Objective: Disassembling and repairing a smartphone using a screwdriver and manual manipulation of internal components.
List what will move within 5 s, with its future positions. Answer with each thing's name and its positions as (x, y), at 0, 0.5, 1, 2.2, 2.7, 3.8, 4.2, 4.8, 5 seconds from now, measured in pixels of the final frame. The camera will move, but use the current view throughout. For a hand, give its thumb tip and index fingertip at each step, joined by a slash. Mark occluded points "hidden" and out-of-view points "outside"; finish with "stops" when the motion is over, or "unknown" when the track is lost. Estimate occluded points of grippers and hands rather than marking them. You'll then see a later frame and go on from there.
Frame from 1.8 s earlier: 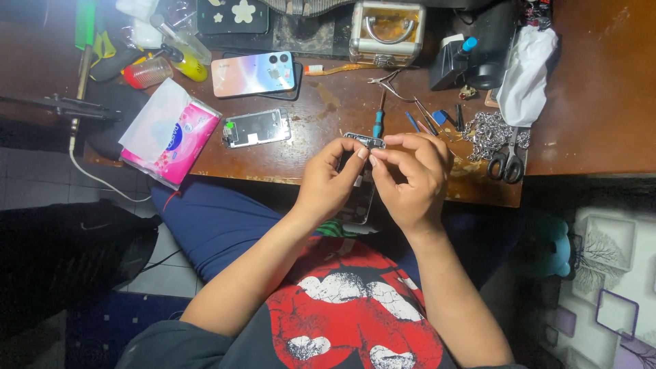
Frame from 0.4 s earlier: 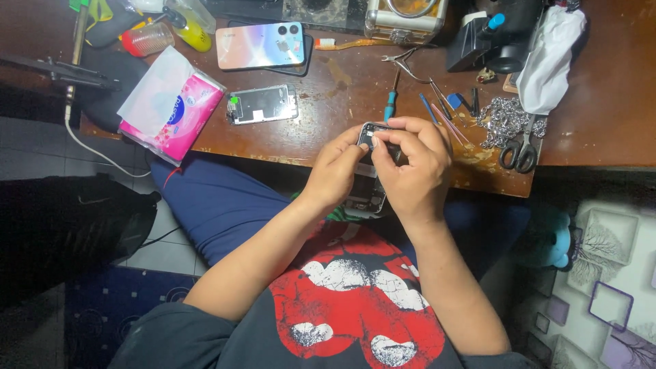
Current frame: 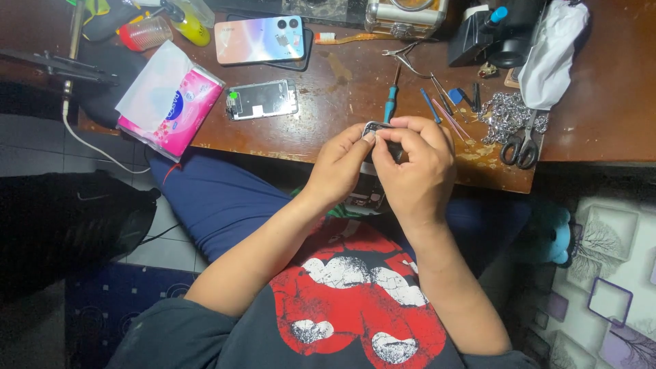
opened smartphone body with exposed battery: (371, 169) (371, 168) (367, 160) (343, 127) (335, 128) (329, 126) stops
teal precision screwdriver: (393, 98) (393, 98) (393, 98) (393, 98) (399, 107) (435, 100) (419, 106) stops
left hand: (367, 135)/(387, 127) (362, 128)/(384, 130) (357, 120)/(379, 111) (338, 150)/(346, 124) (336, 149)/(344, 126) (328, 120)/(322, 87) (284, 80)/(277, 52) (287, 81)/(282, 55) (288, 81)/(282, 56)
right hand: (381, 138)/(382, 134) (388, 141)/(397, 133) (392, 146)/(402, 138) (385, 122)/(395, 106) (405, 116)/(408, 107) (450, 103)/(450, 94) (425, 104)/(429, 90) (417, 105)/(430, 86) (417, 105)/(429, 86)

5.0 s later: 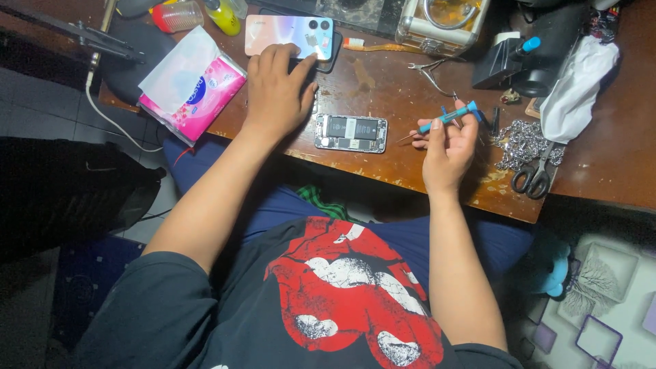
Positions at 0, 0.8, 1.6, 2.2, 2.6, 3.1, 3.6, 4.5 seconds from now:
teal precision screwdriver: (442, 121) (448, 117) (468, 118) (462, 123) (459, 123) (459, 122) (464, 122) (438, 110)
left hand: (314, 80)/(311, 55) (310, 48)/(312, 48) (379, 111)/(388, 121) (382, 116)/(391, 128) (384, 122)/(389, 130) (380, 117)/(392, 131) (359, 119)/(371, 122) (361, 154)/(364, 125)
right hand: (438, 121)/(453, 104) (448, 117)/(461, 101) (441, 116)/(529, 118) (435, 122)/(520, 123) (430, 123)/(513, 119) (432, 122)/(512, 120) (443, 122)/(518, 121) (421, 112)/(478, 103)

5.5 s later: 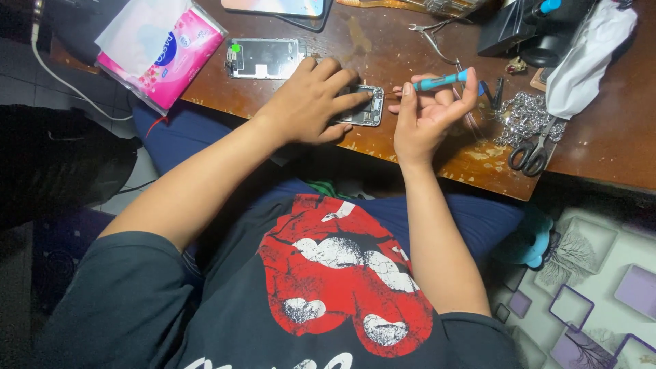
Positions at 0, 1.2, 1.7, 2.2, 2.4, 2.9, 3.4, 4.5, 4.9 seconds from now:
teal precision screwdriver: (434, 83) (414, 85) (414, 84) (409, 86) (409, 86) (399, 88) (392, 81) (391, 81) (384, 88)
left hand: (351, 129)/(369, 93) (356, 137)/(373, 99) stops
right hand: (413, 86)/(467, 73) (395, 87)/(447, 75) (397, 86)/(447, 73) (395, 87)/(441, 74) (393, 88)/(441, 74) (387, 91)/(426, 79) (389, 83)/(400, 67) (390, 83)/(411, 70) (387, 80)/(418, 86)

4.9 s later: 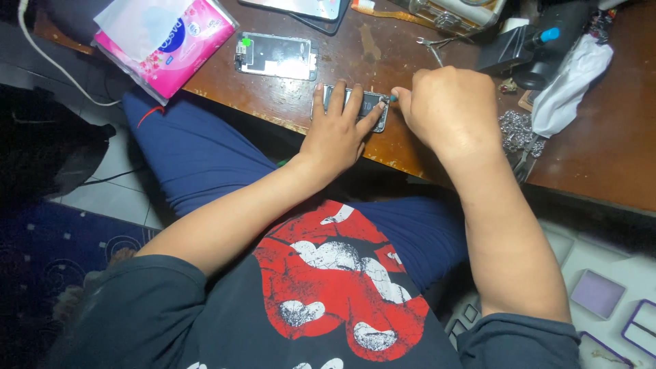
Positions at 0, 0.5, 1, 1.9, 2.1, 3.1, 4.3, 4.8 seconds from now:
opened smartphone body with exposed battery: (351, 108) (351, 109) (351, 108) (376, 113) (384, 124) (378, 130) (386, 116) (386, 117)
teal precision screwdriver: (396, 96) (398, 96) (395, 95) (437, 117) (422, 129) (414, 137) (415, 120) (416, 119)
left hand: (363, 144)/(382, 102) (361, 143)/(379, 110) (361, 144)/(380, 111) (378, 112)/(379, 95) (382, 111)/(384, 101) (371, 99)/(378, 106) (319, 31)/(322, 6) (326, 29)/(323, 7)
right hand: (400, 89)/(428, 97) (407, 99)/(417, 97) (401, 98)/(408, 92) (429, 118)/(421, 124) (395, 126)/(411, 137) (388, 129)/(405, 145) (392, 118)/(409, 130) (391, 118)/(411, 131)

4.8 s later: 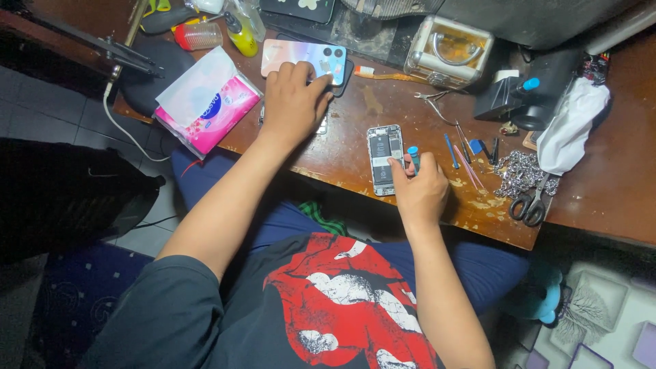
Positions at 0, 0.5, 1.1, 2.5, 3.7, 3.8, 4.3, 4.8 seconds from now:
teal precision screwdriver: (415, 161) (424, 160) (426, 161) (468, 151) (467, 171) (466, 170) (466, 167) (467, 159)
left hand: (329, 91)/(326, 76) (325, 85)/(324, 73) (318, 79)/(321, 69) (333, 78)/(335, 76) (400, 161)/(395, 158) (400, 161)/(394, 158) (402, 161)/(394, 155) (380, 161)/(375, 154)
right hand: (392, 161)/(411, 172) (399, 156)/(413, 168) (400, 156)/(412, 165) (453, 149)/(477, 129) (442, 165)/(508, 172) (440, 165)/(506, 170) (441, 163)/(507, 166) (448, 156)/(510, 159)

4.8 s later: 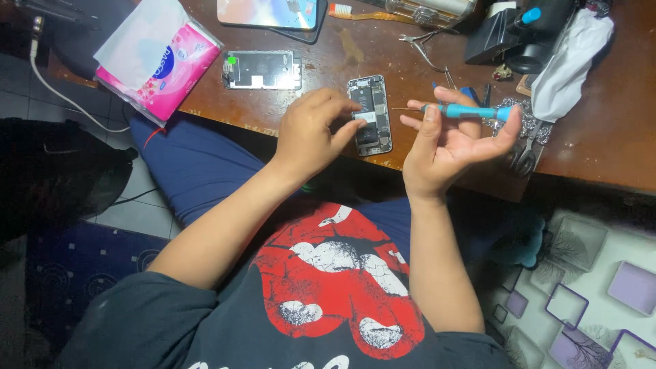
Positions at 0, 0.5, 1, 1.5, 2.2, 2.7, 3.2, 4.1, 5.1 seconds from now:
teal precision screwdriver: (459, 111) (449, 112) (448, 123) (452, 120) (456, 118) (477, 130) (453, 116) (387, 73) (376, 78)
left hand: (363, 119)/(356, 111) (362, 145)/(337, 132) (368, 160)/(343, 132) (373, 158)/(345, 123) (341, 139)/(353, 108) (343, 125)/(400, 77) (340, 155)/(342, 117) (344, 153)/(346, 93) (342, 144)/(345, 95)
right hand: (438, 109)/(508, 108) (429, 110)/(496, 111) (433, 122)/(493, 122) (435, 119)/(496, 119) (440, 116)/(494, 112) (460, 127)/(518, 128) (437, 115)/(500, 116) (374, 81)/(405, 61) (365, 86)/(390, 68)

